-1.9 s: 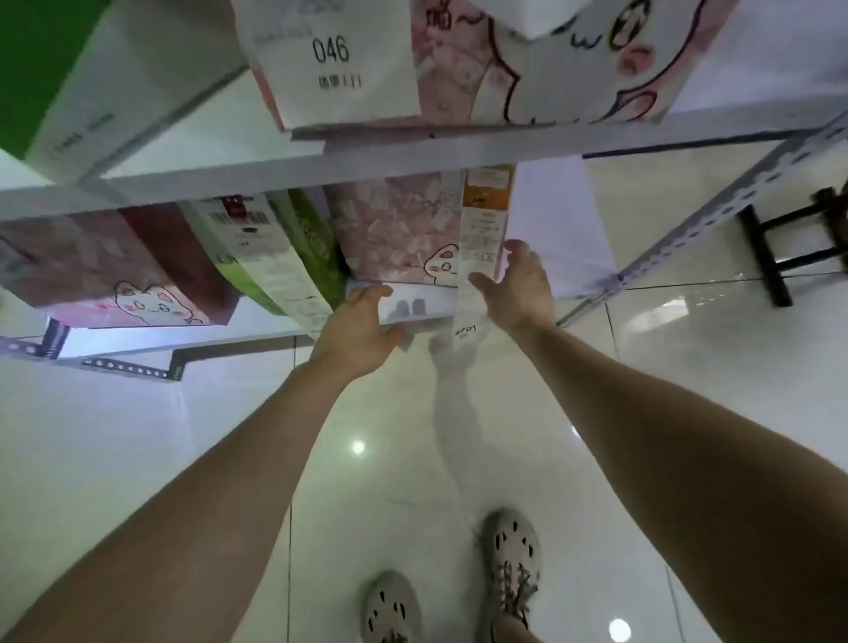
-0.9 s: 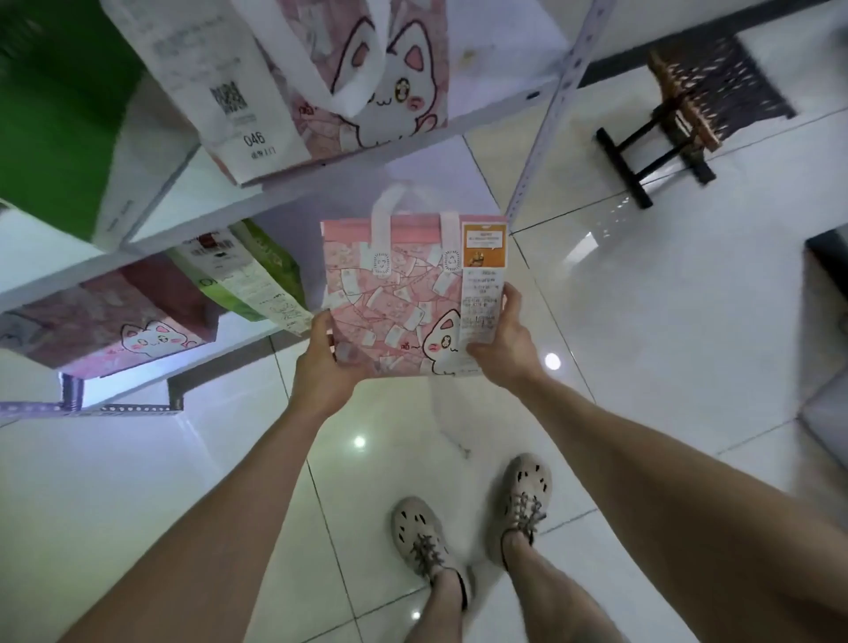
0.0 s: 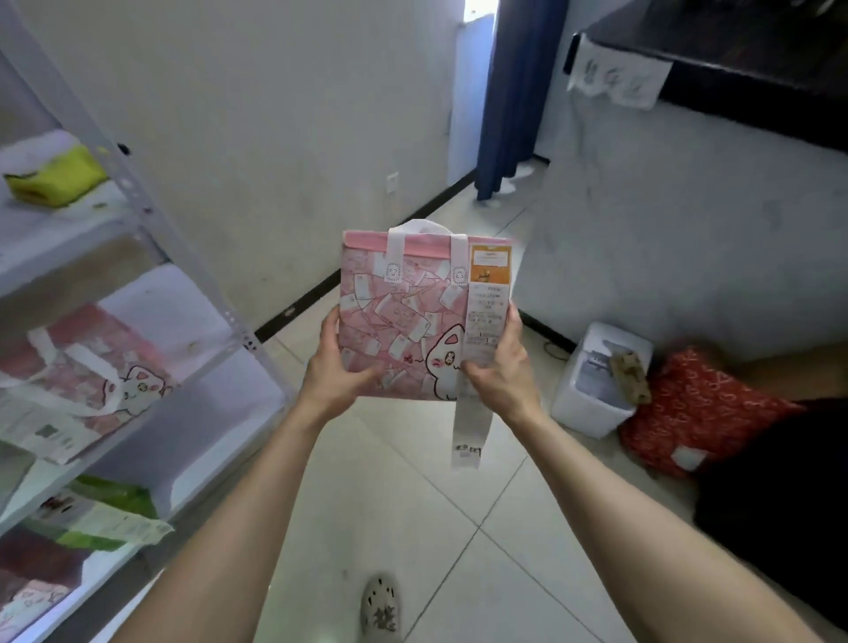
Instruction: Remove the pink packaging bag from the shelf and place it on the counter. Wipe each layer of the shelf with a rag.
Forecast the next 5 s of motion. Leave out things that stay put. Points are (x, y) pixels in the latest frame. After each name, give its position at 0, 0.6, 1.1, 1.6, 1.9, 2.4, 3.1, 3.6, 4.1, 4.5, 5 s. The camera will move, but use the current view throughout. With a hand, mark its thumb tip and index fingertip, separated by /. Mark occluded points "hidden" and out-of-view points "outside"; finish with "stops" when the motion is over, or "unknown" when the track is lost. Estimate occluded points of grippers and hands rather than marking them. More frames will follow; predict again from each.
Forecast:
pink cat-print bag with orange label and long receipt: (424, 316) (636, 42) outside outside outside outside hidden hidden hidden hidden hidden
yellow rag with black trim: (56, 178) (56, 178) (56, 178) (56, 178) (56, 178) (56, 178) (56, 178) (56, 178) (56, 178) (59, 189) (61, 206)
left hand: (391, 366)/(346, 305) (551, 110)/(559, 23) outside (607, 32)/outside (608, 30)/outside (549, 54)/(555, 33) (379, 181)/(366, 175) (275, 234)/(255, 233) (147, 200)/(89, 208) (51, 94)/outside (50, 131)/outside
right hand: (467, 359)/(511, 299) (663, 104)/(760, 30) outside (683, 30)/outside (680, 33)/(751, 10) (605, 37)/(613, 21) (431, 162)/(420, 156) (301, 188)/(283, 186) (172, 162)/(143, 162) (67, 161)/(19, 159) (62, 189)/(22, 198)

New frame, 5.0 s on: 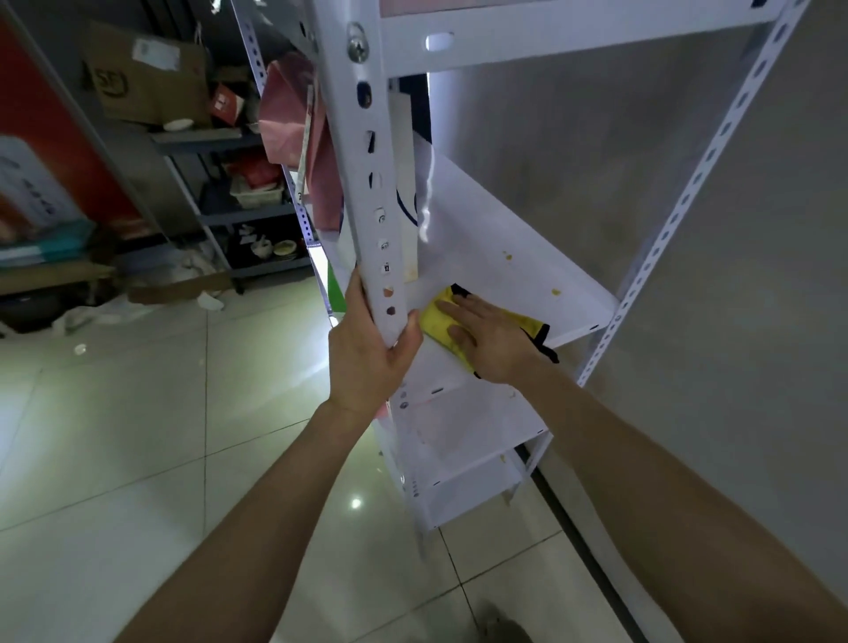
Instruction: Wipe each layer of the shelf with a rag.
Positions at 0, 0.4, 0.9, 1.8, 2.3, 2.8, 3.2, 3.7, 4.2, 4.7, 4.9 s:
yellow rag with black trim: (474, 326) (430, 309) (431, 312) (498, 296) (448, 335) (499, 257) (515, 262) (444, 318) (443, 322) (475, 319) (450, 325)
left hand: (411, 310)/(358, 270) (404, 304)/(358, 304) (379, 305)/(335, 309) (383, 309)/(336, 315) (387, 308)/(347, 308) (378, 286)/(324, 260) (373, 289)/(327, 261) (378, 286)/(312, 267) stops
right hand: (455, 326)/(445, 300) (412, 322)/(389, 306) (421, 326)/(395, 307) (497, 301)/(473, 286) (456, 354)/(423, 332) (494, 268)/(471, 244) (517, 273)/(489, 255) (446, 337)/(410, 319) (449, 347)/(416, 327) (473, 343)/(443, 317) (465, 341)/(431, 322)

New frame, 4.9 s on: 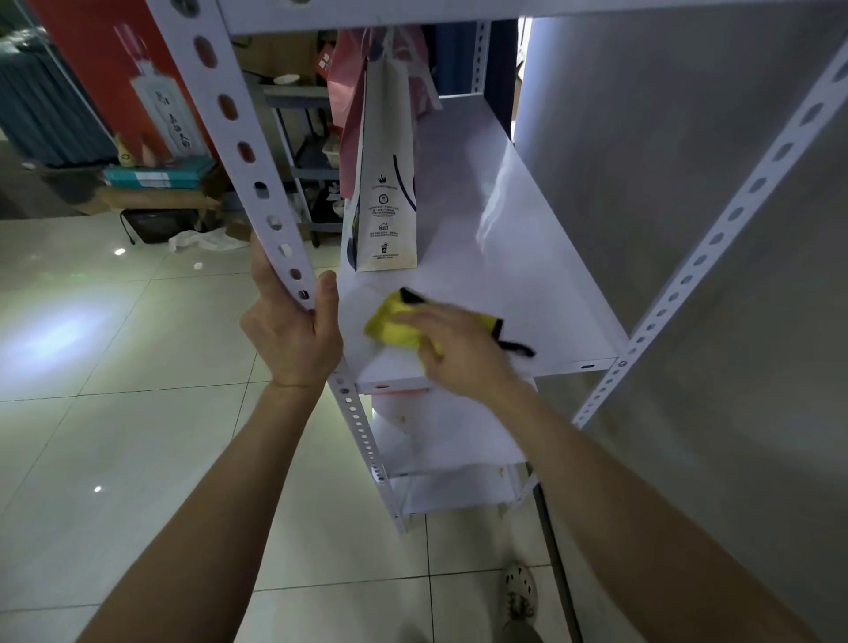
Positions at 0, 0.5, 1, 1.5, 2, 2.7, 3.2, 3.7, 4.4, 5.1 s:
yellow rag with black trim: (424, 323) (488, 275) (552, 337) (500, 342) (543, 58) outside outside outside outside outside
left hand: (308, 264)/(245, 233) (306, 266)/(244, 239) (312, 260)/(249, 230) (320, 271)/(257, 221) outside unknown
right hand: (433, 344)/(402, 315) (476, 290)/(460, 257) (523, 344)/(530, 299) (491, 358)/(482, 316) (586, 121)/outside outside outside outside outside outside

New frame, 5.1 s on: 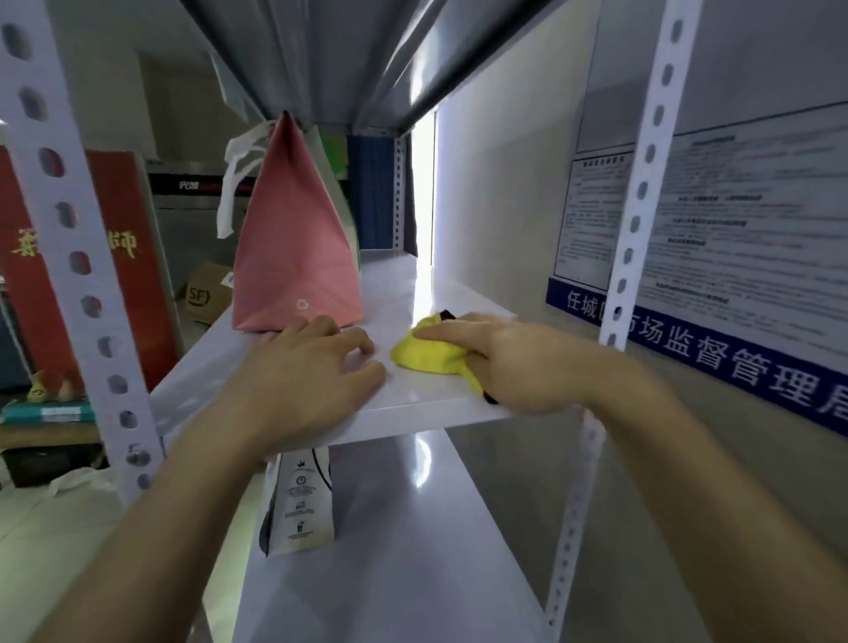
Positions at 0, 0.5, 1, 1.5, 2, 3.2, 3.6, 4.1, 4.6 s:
yellow rag with black trim: (444, 353) (455, 315) (448, 309) (462, 344) (439, 338) (395, 362) (344, 392) (461, 525) outside
left hand: (378, 361)/(373, 350) (378, 358)/(374, 345) (379, 356)/(372, 348) (305, 308)/(308, 276) (114, 236)/(138, 162) (121, 233)/(148, 169) (117, 254)/(139, 199) outside/(137, 603) outside
right hand: (473, 359)/(418, 328) (443, 318)/(428, 302) (433, 304)/(420, 300) (470, 338)/(438, 321) (412, 328)/(420, 321) (349, 349)/(365, 332) (327, 420)/(314, 354) (470, 569)/(457, 516) outside

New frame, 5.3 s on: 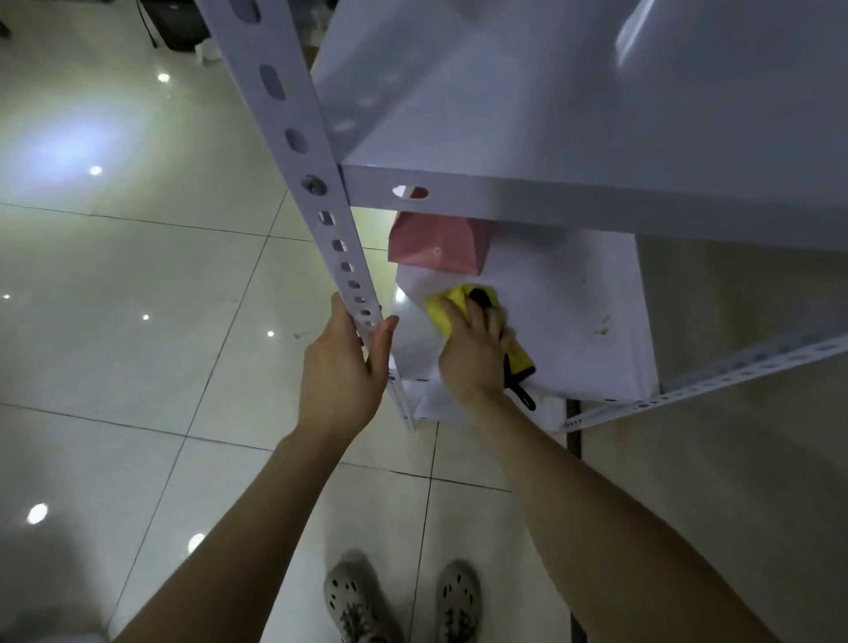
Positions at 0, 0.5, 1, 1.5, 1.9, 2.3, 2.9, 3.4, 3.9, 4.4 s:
yellow rag with black trim: (474, 326) (484, 354) (461, 335) (457, 320) (467, 325) (520, 338) (456, 322) (584, 331) (580, 217) (572, 339)
left hand: (387, 318)/(364, 297) (395, 358)/(377, 332) (403, 365)/(388, 348) (402, 353)/(388, 349) (391, 343)/(365, 309) (392, 298)/(365, 275) (391, 294)/(349, 262) (502, 335)/(488, 301) stops
right hand: (460, 350)/(447, 302) (476, 384)/(471, 345) (454, 351)/(444, 315) (451, 320)/(436, 293) (453, 326)/(437, 296) (514, 346)/(501, 310) (445, 332)/(426, 299) (567, 333)/(566, 297) (560, 209)/(578, 192) (563, 347)/(558, 312)

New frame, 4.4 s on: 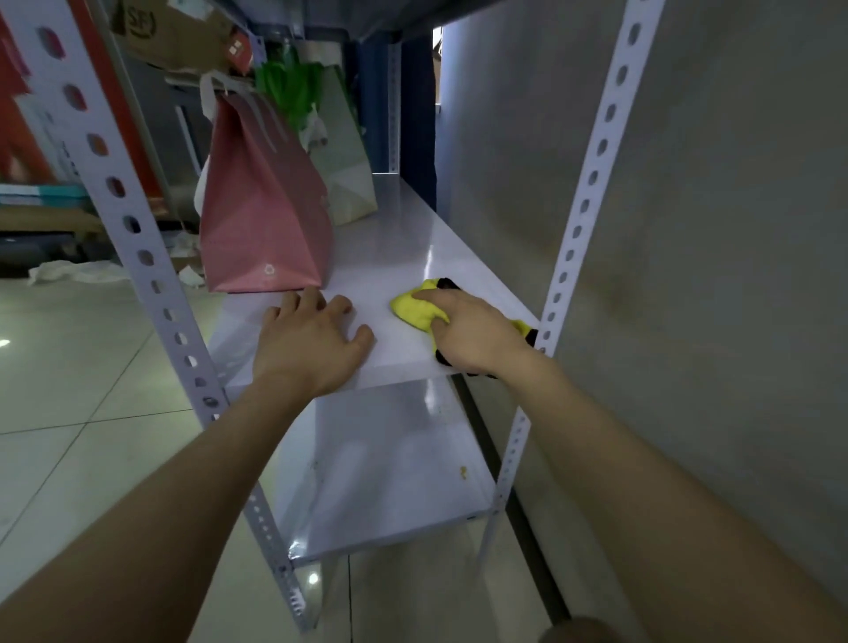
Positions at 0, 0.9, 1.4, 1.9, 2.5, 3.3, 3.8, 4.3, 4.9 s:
yellow rag with black trim: (444, 314) (464, 295) (379, 312) (482, 322) (378, 337) (357, 352) (376, 468) (323, 488) (410, 422)
left hand: (365, 327)/(343, 311) (359, 316)/(341, 302) (244, 443)/(227, 448) (243, 417)/(210, 381) (246, 418)/(212, 406) (246, 418)/(215, 398) (274, 467)/(249, 464) (255, 460)/(226, 459) (259, 465)/(227, 458)
right hand: (437, 321)/(420, 293) (446, 293)/(440, 271) (351, 320)/(342, 293) (444, 312)/(443, 292) (367, 346)/(340, 309) (349, 375)/(322, 330) (376, 494)/(353, 450) (297, 503)/(278, 490) (388, 416)/(390, 402)

